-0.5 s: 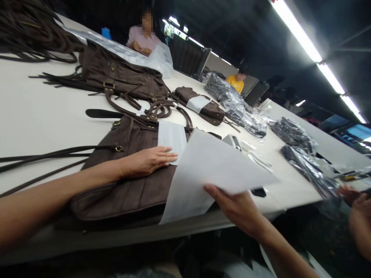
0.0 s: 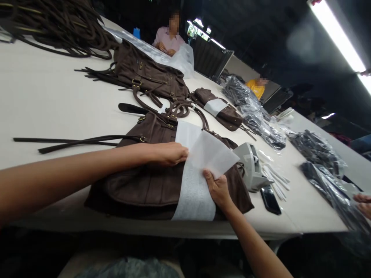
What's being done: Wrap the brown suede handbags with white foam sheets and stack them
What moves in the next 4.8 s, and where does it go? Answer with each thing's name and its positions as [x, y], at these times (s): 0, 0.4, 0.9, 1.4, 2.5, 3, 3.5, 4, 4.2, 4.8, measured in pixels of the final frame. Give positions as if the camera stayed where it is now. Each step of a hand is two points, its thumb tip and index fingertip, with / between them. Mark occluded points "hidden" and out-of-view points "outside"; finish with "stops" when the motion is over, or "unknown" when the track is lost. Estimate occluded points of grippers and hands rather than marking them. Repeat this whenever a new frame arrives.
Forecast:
white foam sheet: [198, 170] [200, 177] [195, 174] [188, 174] [188, 169] [190, 173] [190, 173] [192, 174] [189, 177] [190, 178]
right hand: [204, 171]/[202, 179] [209, 174]/[208, 189] [209, 164]/[206, 170] [194, 154]/[195, 164] [199, 160]/[204, 162] [202, 164]/[203, 161] [203, 164]/[205, 159] [205, 145]/[202, 136] [181, 150]/[180, 142] [180, 153]/[180, 143]

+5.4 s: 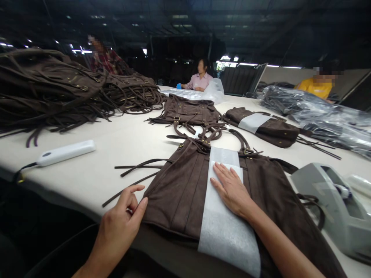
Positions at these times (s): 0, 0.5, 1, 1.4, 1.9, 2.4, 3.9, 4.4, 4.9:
white foam sheet: [227, 210] [227, 208] [230, 209] [223, 204] [221, 208] [223, 205] [224, 203] [222, 204] [223, 199]
left hand: [147, 200]/[144, 191] [170, 184]/[186, 176] [180, 179]/[173, 160] [198, 173]/[201, 160] [220, 161]/[220, 158] [220, 169]/[212, 158] [218, 164]/[216, 165] [220, 163]/[216, 165] [232, 171]/[233, 177]
right hand: [212, 180]/[212, 167] [212, 180]/[213, 167] [212, 181]/[212, 168] [210, 179]/[215, 164] [219, 177]/[213, 165] [241, 170]/[242, 172] [239, 184]/[244, 175] [245, 188]/[235, 176] [242, 192]/[233, 181]

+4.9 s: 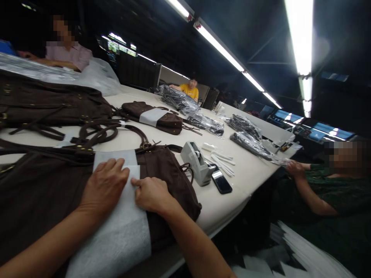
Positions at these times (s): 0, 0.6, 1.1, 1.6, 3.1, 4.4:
white foam sheet: [116, 212] [118, 215] [123, 205] [120, 206] [124, 220] [120, 209]
piece of clear tape: hidden hidden [206, 162] [212, 162] [125, 168] [128, 165]
left hand: [124, 175]/[128, 181] [138, 194]/[128, 176] [136, 193]/[127, 174] [136, 194]/[127, 174] [139, 192]/[127, 175] [136, 192]/[128, 174]
right hand: [138, 191]/[131, 183] [162, 180]/[156, 177] [207, 163]/[208, 167] [216, 163]/[215, 165] [119, 169]/[129, 168] [209, 161]/[211, 163]

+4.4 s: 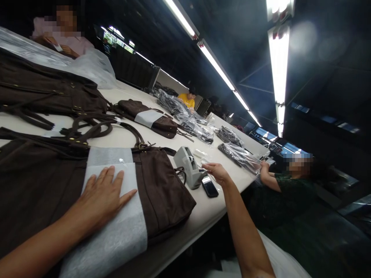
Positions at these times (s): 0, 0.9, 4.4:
white foam sheet: [110, 207] [119, 215] [110, 216]
piece of clear tape: [201, 166] [204, 180] [111, 161]
left hand: [129, 191]/[121, 172] [134, 191]/[122, 173] [123, 191]/[120, 182]
right hand: [202, 165]/[202, 167] [199, 179]/[200, 184] [208, 180]/[206, 183]

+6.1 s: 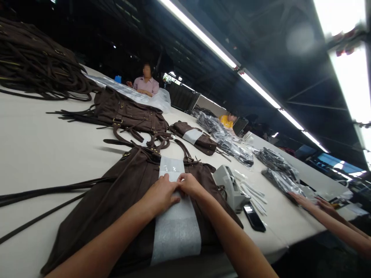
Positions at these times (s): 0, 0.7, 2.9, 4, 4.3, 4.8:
brown suede handbag: [157, 216] [155, 205] [151, 208] [159, 230] [163, 225] [156, 220]
white foam sheet: [175, 210] [172, 208] [138, 199] [150, 232] [155, 218] [155, 218]
left hand: [177, 199]/[178, 189] [167, 211]/[171, 193] [120, 210]/[114, 208] outside [119, 184]/[110, 170] [98, 194]/[101, 184]
right hand: [173, 186]/[177, 186] [199, 231]/[197, 208] [211, 202]/[207, 189] [205, 233]/[202, 214] unknown

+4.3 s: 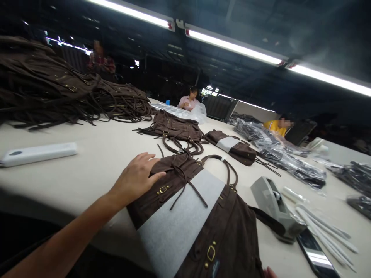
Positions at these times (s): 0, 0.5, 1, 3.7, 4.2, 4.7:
brown suede handbag: [191, 216] [187, 212] [179, 200] [176, 203] [170, 201] [175, 195]
left hand: [162, 173]/[158, 164] [152, 180]/[153, 174] [148, 179]/[150, 180] unknown

